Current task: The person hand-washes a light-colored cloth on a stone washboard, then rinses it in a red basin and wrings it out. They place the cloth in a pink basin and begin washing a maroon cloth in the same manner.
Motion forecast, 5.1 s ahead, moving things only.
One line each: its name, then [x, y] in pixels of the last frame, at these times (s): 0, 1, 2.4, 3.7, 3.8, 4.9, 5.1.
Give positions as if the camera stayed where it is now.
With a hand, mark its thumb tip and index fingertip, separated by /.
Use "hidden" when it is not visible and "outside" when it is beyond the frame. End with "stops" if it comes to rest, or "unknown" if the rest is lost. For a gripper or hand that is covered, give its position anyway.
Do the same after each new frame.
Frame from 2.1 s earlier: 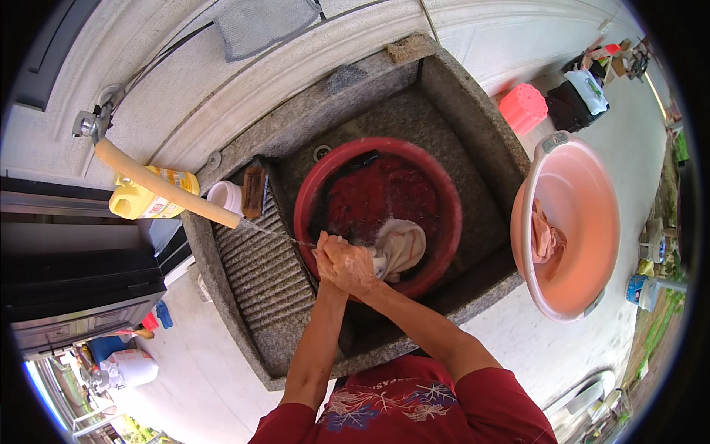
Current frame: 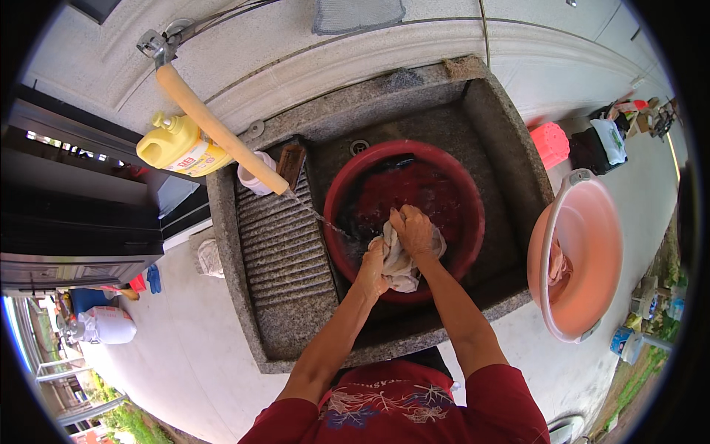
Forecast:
light-colored cloth with red stripes: [402, 255] [398, 252] [399, 229] [401, 229] [400, 230] [403, 208] [419, 174]
left hand: [381, 237]/[395, 240] [375, 251]/[368, 248] [356, 217]/[367, 214] [368, 213]/[368, 212] [370, 216]/[367, 214] [335, 168]/[333, 158] [293, 111]/[286, 91]
right hand: [394, 213]/[402, 215] [168, 99]/[141, 63] [410, 216]/[407, 210] [426, 189]/[433, 188] [424, 194]/[433, 190] [448, 160]/[456, 152] [496, 119]/[514, 110]

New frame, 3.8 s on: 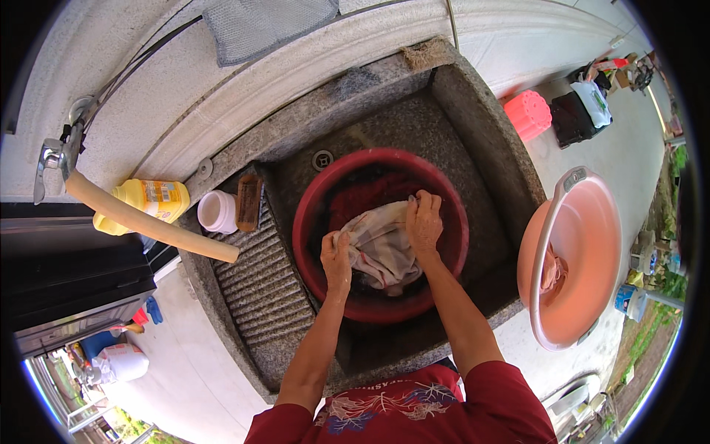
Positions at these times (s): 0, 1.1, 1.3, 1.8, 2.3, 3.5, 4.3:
light-colored cloth with red stripes: [382, 246] [371, 261] [367, 285] [382, 244] [380, 240] [317, 289] [373, 242]
left hand: [348, 236]/[344, 233] [285, 233]/[283, 216] [191, 243]/[180, 203] [361, 249]/[351, 240] [386, 264]/[369, 242] [261, 292]/[260, 275] [358, 263]/[352, 242]
right hand: [404, 204]/[412, 198] [420, 198]/[430, 186] [482, 196]/[511, 174] [396, 234]/[394, 227] [394, 246]/[391, 244] [338, 290]/[340, 254] [388, 245]/[386, 232]

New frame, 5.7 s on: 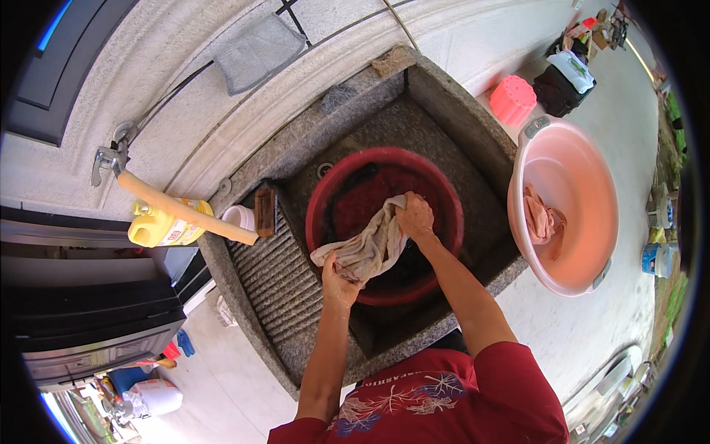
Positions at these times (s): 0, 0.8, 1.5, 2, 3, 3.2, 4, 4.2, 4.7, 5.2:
light-colored cloth with red stripes: [368, 249] [346, 270] [320, 268] [372, 241] [339, 275] [347, 275] [358, 239] [362, 247] stops
left hand: [336, 252]/[346, 248] [324, 256]/[348, 250] [324, 247]/[338, 237] [372, 261]/[351, 239] [320, 249]/[365, 242] [321, 244]/[362, 243] [314, 253]/[346, 220] [324, 263]/[352, 232] [391, 280]/[329, 234] [379, 269]/[349, 237]
right hand: [392, 208]/[398, 197] [341, 318]/[335, 306] [307, 244]/[324, 238] [398, 228]/[402, 210] [349, 290]/[310, 271] [346, 342]/[309, 341] [373, 217]/[354, 209] [396, 207]/[369, 182] [356, 220]/[346, 219] [361, 222]/[339, 215]

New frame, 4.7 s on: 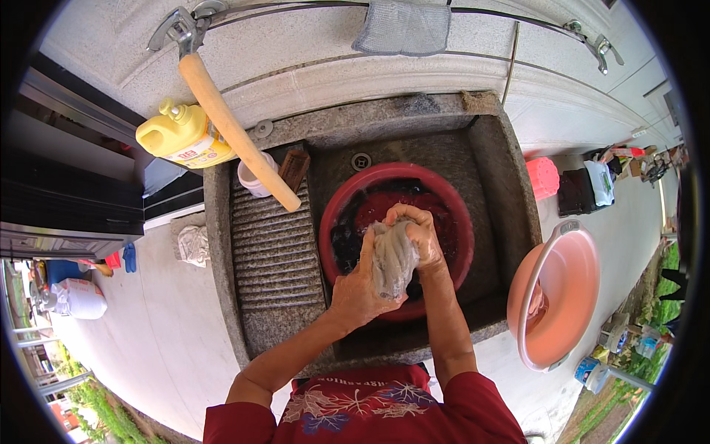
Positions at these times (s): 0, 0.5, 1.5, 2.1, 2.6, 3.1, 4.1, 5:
light-colored cloth with red stripes: [393, 256] [388, 260] [289, 310] [309, 286] [314, 337] [389, 313] [393, 323] [425, 276]
left hand: [404, 298]/[367, 231] [398, 284]/[376, 240] [306, 315]/[272, 261] [332, 293]/[337, 280] [295, 320]/[332, 315] [423, 289]/[414, 274] [377, 299]/[432, 309] [444, 255]/[434, 247]
right hand: [403, 231]/[390, 224] [403, 234]/[387, 218] [299, 291]/[273, 284] [322, 271]/[317, 225] [288, 298]/[308, 281] [370, 228]/[378, 226] [432, 307]/[430, 283] [384, 220]/[401, 229]

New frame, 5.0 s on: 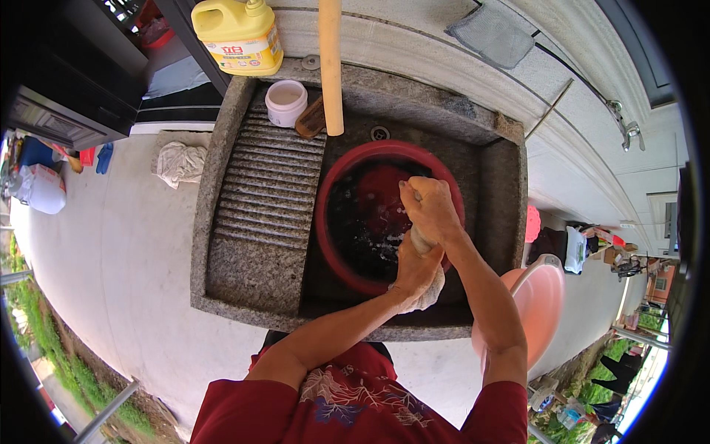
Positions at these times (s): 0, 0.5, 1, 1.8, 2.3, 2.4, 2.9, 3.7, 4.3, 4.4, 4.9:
light-colored cloth with red stripes: [423, 253] [417, 262] [409, 220] [372, 271] [408, 224] [414, 218] [423, 201] [429, 220] [405, 251] [404, 239] [434, 229]
left hand: [446, 239]/[436, 230] [439, 246]/[428, 232] [431, 256]/[417, 213] [339, 206]/[362, 207] [363, 265]/[366, 247] [371, 279]/[373, 259] [401, 258]/[404, 245] [385, 254]/[389, 250] [333, 197]/[340, 188] [326, 190]/[329, 172] [406, 255]/[404, 253]
right hand: [405, 185]/[416, 200] [395, 192]/[402, 195] [408, 216]/[414, 194] [380, 343]/[381, 298] [444, 172]/[446, 173] [439, 161]/[440, 162] [454, 164]/[451, 167] [441, 222]/[444, 201] [464, 274]/[449, 243] [471, 231]/[454, 217] [449, 162]/[442, 176]

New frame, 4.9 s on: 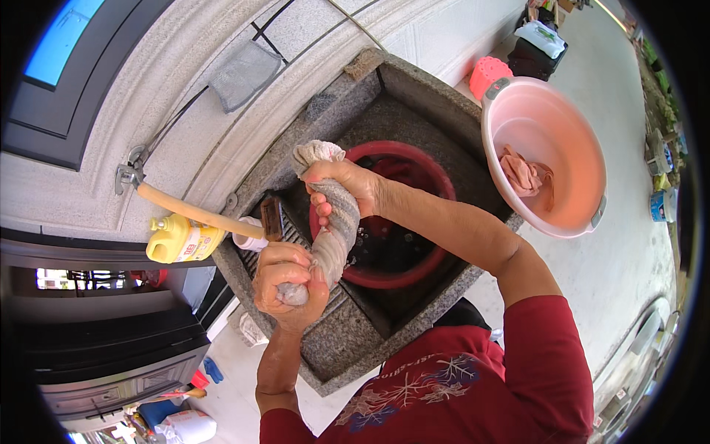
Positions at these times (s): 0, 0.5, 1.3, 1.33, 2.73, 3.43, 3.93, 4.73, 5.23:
light-colored cloth with red stripes: [333, 228] [344, 234] [383, 201] [384, 199] [340, 258] [366, 266] [549, 137] [526, 144] [526, 144]
left hand: [320, 268]/[303, 274] [406, 293]/[402, 299] [441, 220]/[436, 221] [441, 218]/[437, 220] [304, 267]/[323, 247] [282, 296]/[332, 235] [364, 246]/[364, 244] [396, 270]/[388, 255] [372, 237]/[369, 238]
right hand: [304, 179]/[314, 189] [309, 231]/[315, 232] [356, 201]/[361, 205] [357, 200]/[363, 204] [392, 209]/[391, 171] [365, 308]/[387, 221] [550, 133]/[556, 106] [403, 196]/[395, 179] [389, 222]/[381, 213]

